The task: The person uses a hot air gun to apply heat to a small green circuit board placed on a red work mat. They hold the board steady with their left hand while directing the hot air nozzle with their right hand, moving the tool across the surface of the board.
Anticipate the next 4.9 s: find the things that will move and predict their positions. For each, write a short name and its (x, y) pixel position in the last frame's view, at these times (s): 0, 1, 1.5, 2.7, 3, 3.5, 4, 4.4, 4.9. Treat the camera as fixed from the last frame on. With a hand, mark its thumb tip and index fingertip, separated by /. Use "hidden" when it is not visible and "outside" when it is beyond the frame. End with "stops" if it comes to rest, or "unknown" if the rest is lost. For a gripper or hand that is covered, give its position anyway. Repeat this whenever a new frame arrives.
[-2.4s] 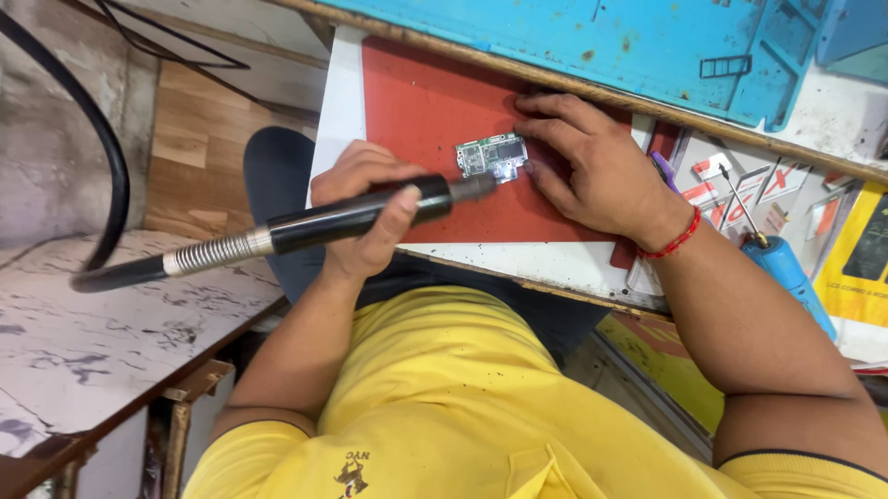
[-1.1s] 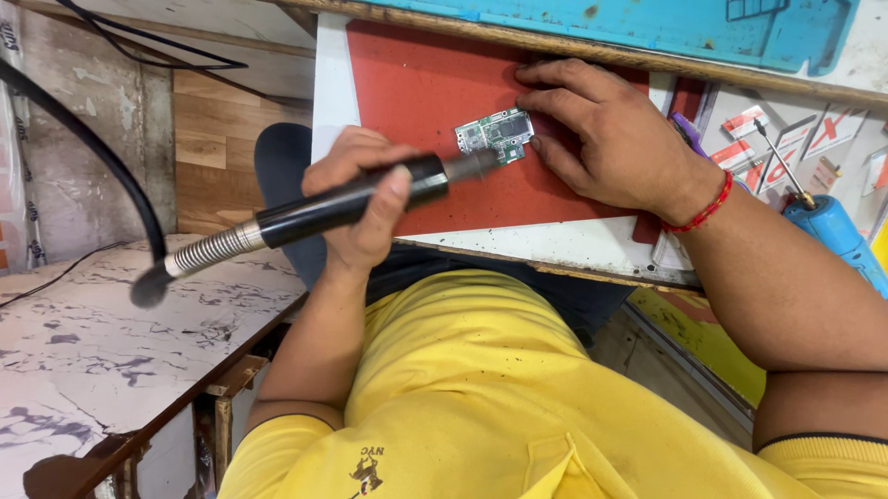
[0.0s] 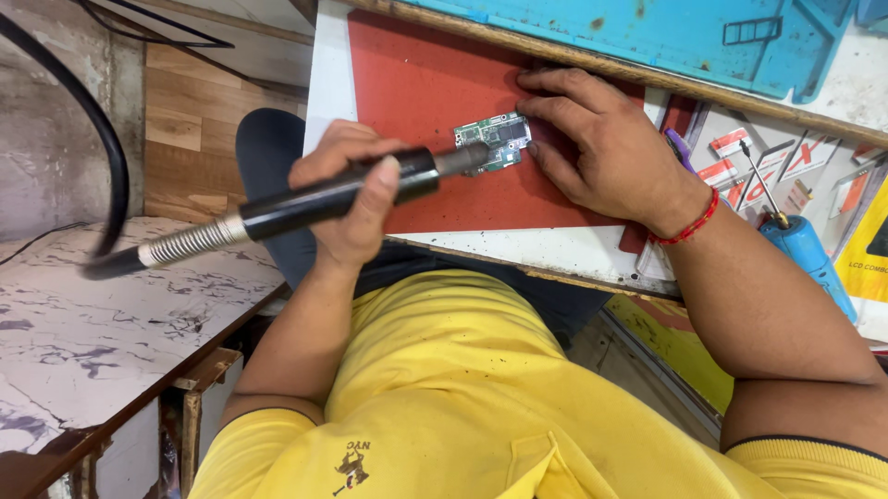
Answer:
left hand: (396, 173)/(400, 156) (410, 177)/(406, 155) (404, 173)/(401, 154) (390, 164)/(389, 147) (383, 177)/(385, 157) (381, 173)/(385, 157) (383, 166)/(383, 148) (407, 179)/(404, 156) (414, 177)/(404, 149)
right hand: (536, 147)/(520, 105) (534, 148)/(518, 104) (533, 149)/(518, 107) (521, 166)/(517, 110) (528, 165)/(516, 109) (528, 166)/(511, 113) (526, 161)/(510, 105) (525, 158)/(516, 96) (525, 144)/(513, 98)

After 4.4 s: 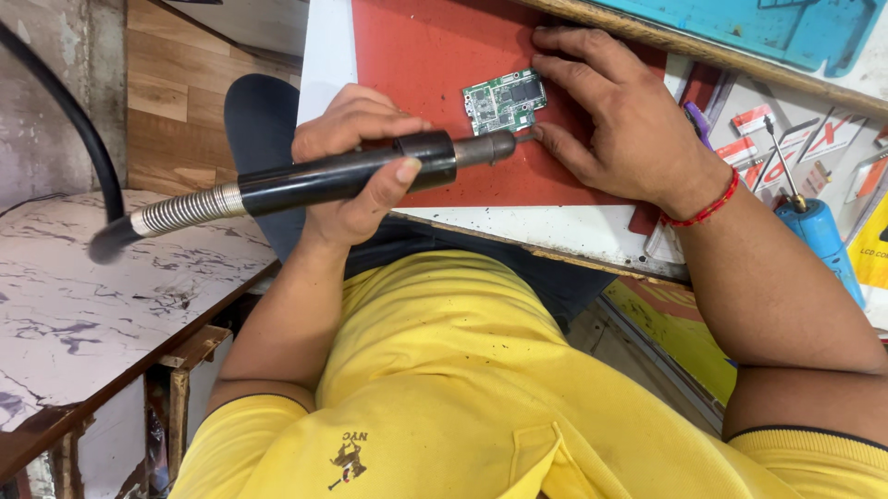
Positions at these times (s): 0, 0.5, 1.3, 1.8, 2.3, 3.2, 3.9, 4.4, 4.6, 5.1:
black hot air gun: (323, 180) (325, 172) (337, 183) (342, 185) (327, 169) (307, 174) (318, 182) stops
left hand: (417, 151)/(412, 125) (424, 149)/(412, 117) (432, 159)/(420, 117) (436, 156)/(421, 117) (418, 145)/(406, 103) (379, 128)/(382, 104) (391, 134)/(392, 109) (392, 138)/(392, 112) (403, 148)/(401, 123) (394, 144)/(395, 122)

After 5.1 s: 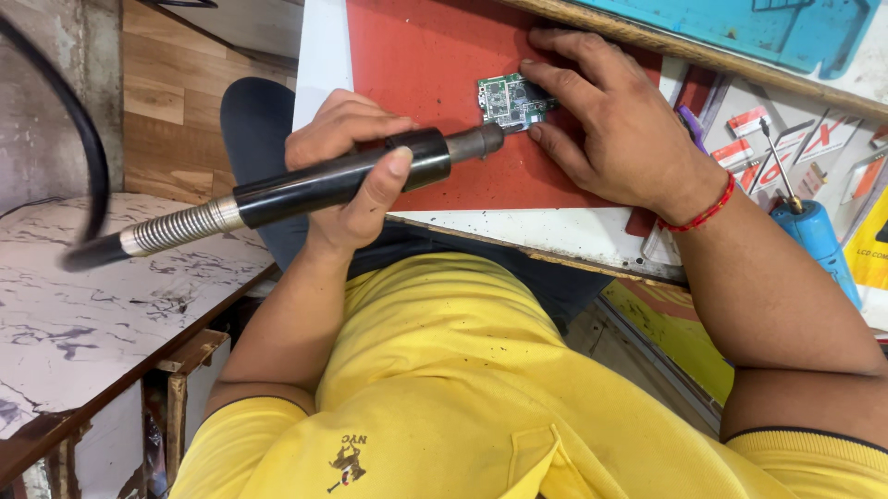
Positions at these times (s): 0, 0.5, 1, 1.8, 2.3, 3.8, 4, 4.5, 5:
black hot air gun: (316, 186) (312, 181) (310, 176) (303, 166) (314, 177) (329, 193) (321, 184) (317, 179) (317, 175)
left hand: (394, 145)/(395, 124) (390, 139)/(391, 116) (393, 136)/(391, 114) (386, 136)/(384, 113) (408, 153)/(402, 128) (410, 159)/(403, 129) (408, 153)/(400, 125) (397, 128)/(385, 104) (404, 137)/(393, 110)

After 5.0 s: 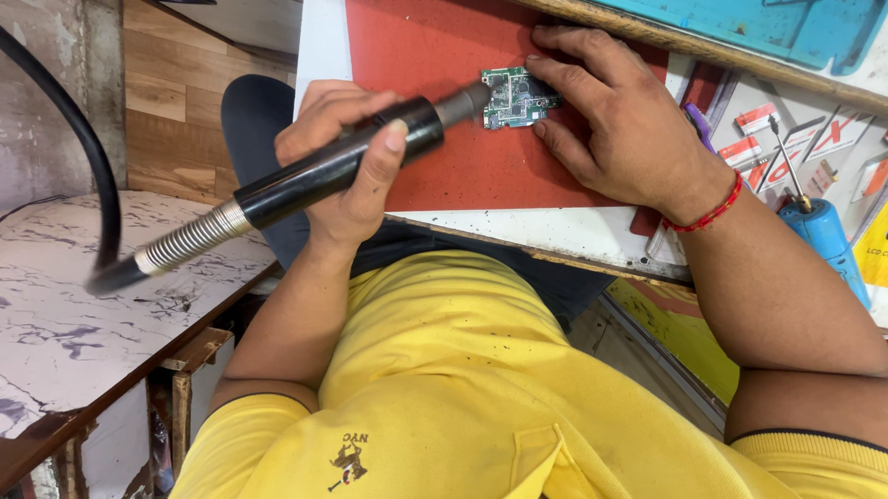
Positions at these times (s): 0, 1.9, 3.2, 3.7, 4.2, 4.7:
black hot air gun: (316, 175) (314, 178) (326, 178) (326, 176) (333, 180) (343, 181)
small green circuit board: (519, 96) (519, 93) (520, 96) (518, 109) (503, 107) (503, 108)
left hand: (403, 135)/(393, 108) (398, 127)/(387, 103) (414, 148)/(403, 117) (421, 152)/(412, 123) (425, 148)/(412, 115) (436, 155)/(422, 116)
right hand: (543, 130)/(530, 62) (542, 127)/(529, 60) (544, 131)/(526, 69) (559, 116)/(533, 69) (542, 121)/(540, 70) (544, 120)/(537, 71)

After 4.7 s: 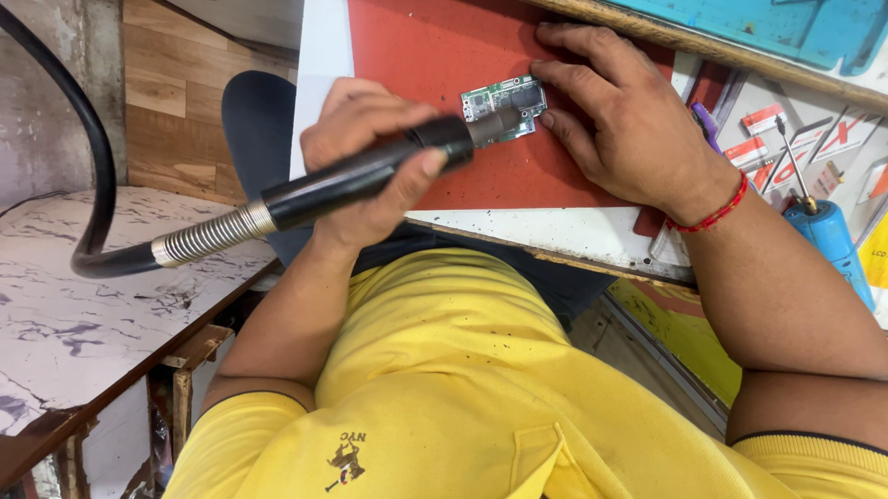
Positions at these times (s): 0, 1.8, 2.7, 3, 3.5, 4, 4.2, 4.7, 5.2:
left hand: (437, 155)/(423, 115) (439, 148)/(420, 108) (426, 153)/(412, 118) (430, 154)/(414, 117) (416, 145)/(405, 112) (424, 145)/(406, 109) (421, 147)/(404, 113) (418, 146)/(404, 113) (432, 159)/(417, 121)

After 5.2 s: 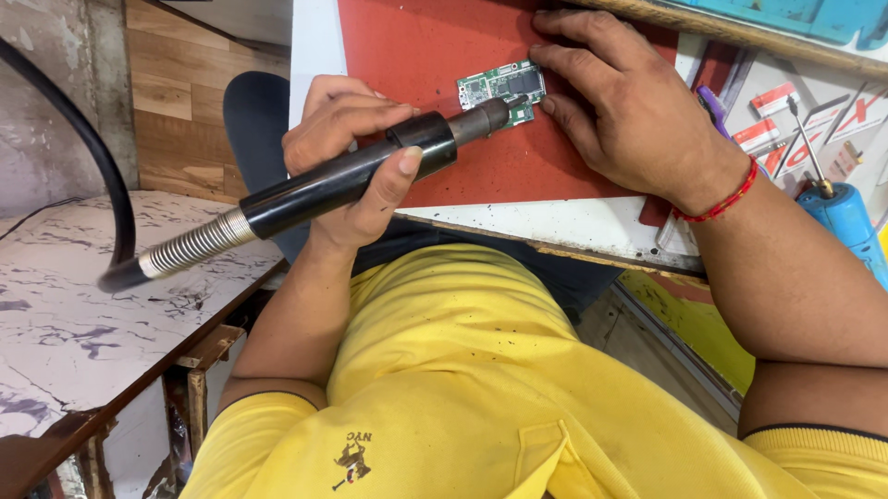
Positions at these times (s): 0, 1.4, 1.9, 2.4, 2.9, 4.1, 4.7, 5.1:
left hand: (423, 157)/(409, 119) (435, 174)/(424, 134) (437, 175)/(425, 134) (436, 169)/(423, 133) (432, 166)/(420, 129) (434, 164)/(420, 126) (417, 163)/(406, 124) (410, 150)/(395, 117)
right hand: (546, 106)/(538, 56) (549, 107)/(534, 54) (548, 106)/(532, 53) (546, 104)/(531, 53) (548, 103)/(532, 52) (543, 102)/(536, 56) (542, 108)/(527, 50) (537, 124)/(543, 60)

